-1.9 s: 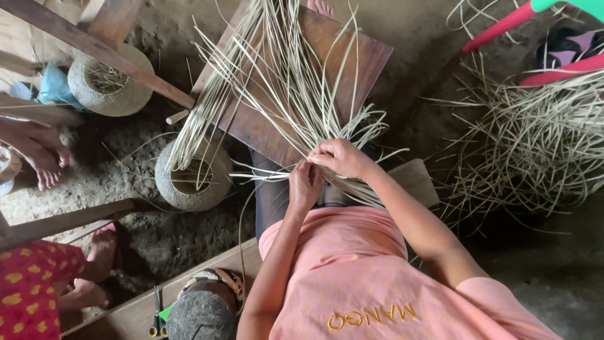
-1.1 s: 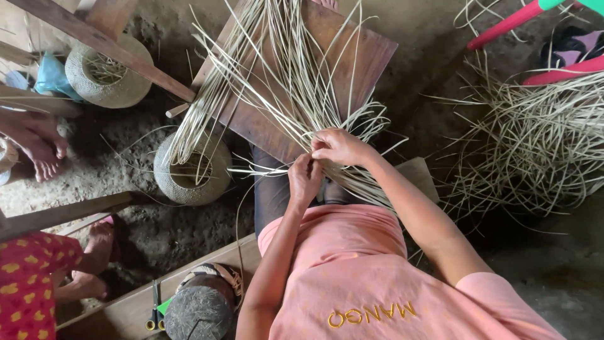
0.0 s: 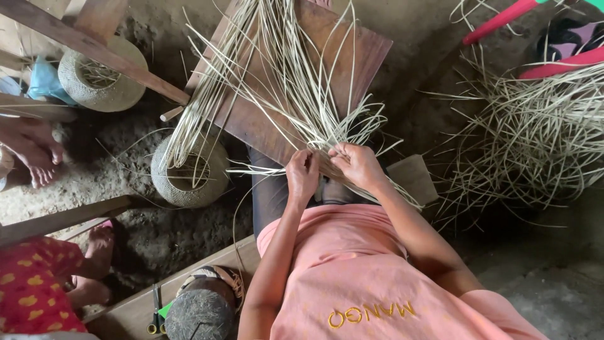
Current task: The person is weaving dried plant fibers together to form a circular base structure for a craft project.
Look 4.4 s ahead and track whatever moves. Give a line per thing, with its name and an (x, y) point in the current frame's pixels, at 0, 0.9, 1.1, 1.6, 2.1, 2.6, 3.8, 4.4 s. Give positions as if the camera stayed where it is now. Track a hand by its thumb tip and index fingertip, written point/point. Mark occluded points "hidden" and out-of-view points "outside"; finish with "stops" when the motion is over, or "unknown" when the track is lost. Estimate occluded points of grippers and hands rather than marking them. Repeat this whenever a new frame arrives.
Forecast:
right hand: (332, 164)/(332, 156) (331, 160)/(332, 156) (331, 161)/(334, 158) (314, 156)/(333, 155) (318, 143)/(326, 143) (324, 156)/(334, 154) (324, 151)/(337, 156) (325, 143)/(327, 143)

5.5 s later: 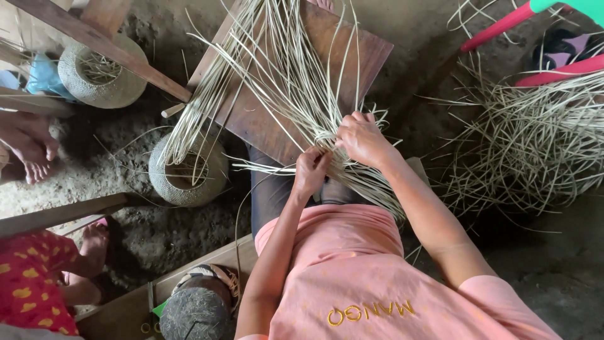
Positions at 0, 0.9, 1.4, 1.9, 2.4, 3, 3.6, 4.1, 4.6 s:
woven fiber base with long loose strands: (327, 142) (331, 144) (333, 144) (333, 144) (333, 143) (332, 143) (334, 143) (339, 145) (342, 147)
right hand: (340, 143)/(344, 144) (332, 168)/(335, 155) (339, 162)/(353, 163) (336, 157)/(348, 160) (330, 152)/(338, 156) (328, 144)/(343, 143) (334, 154)/(341, 151) (350, 157)/(356, 157) (344, 162)/(365, 171)

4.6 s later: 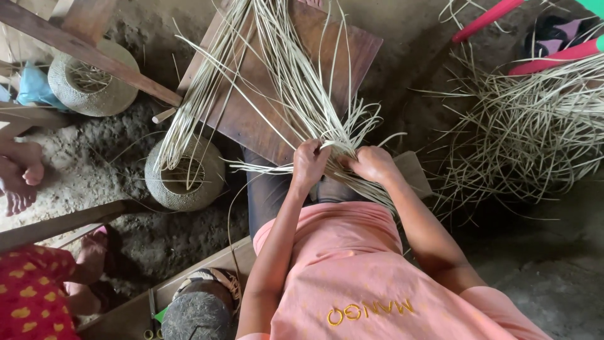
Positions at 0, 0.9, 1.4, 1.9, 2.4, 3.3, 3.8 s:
left hand: (327, 150)/(323, 155) (336, 148)/(328, 150) (328, 147)/(320, 154) (327, 145)/(321, 146) (319, 141)/(320, 129) (255, 125)/(252, 135) (309, 143)/(309, 149)
right hand: (337, 160)/(359, 168) (329, 145)/(338, 147) (334, 154)/(341, 120) (333, 167)/(334, 146) (334, 174)/(338, 169) (339, 174)/(338, 167) (367, 184)/(361, 176)

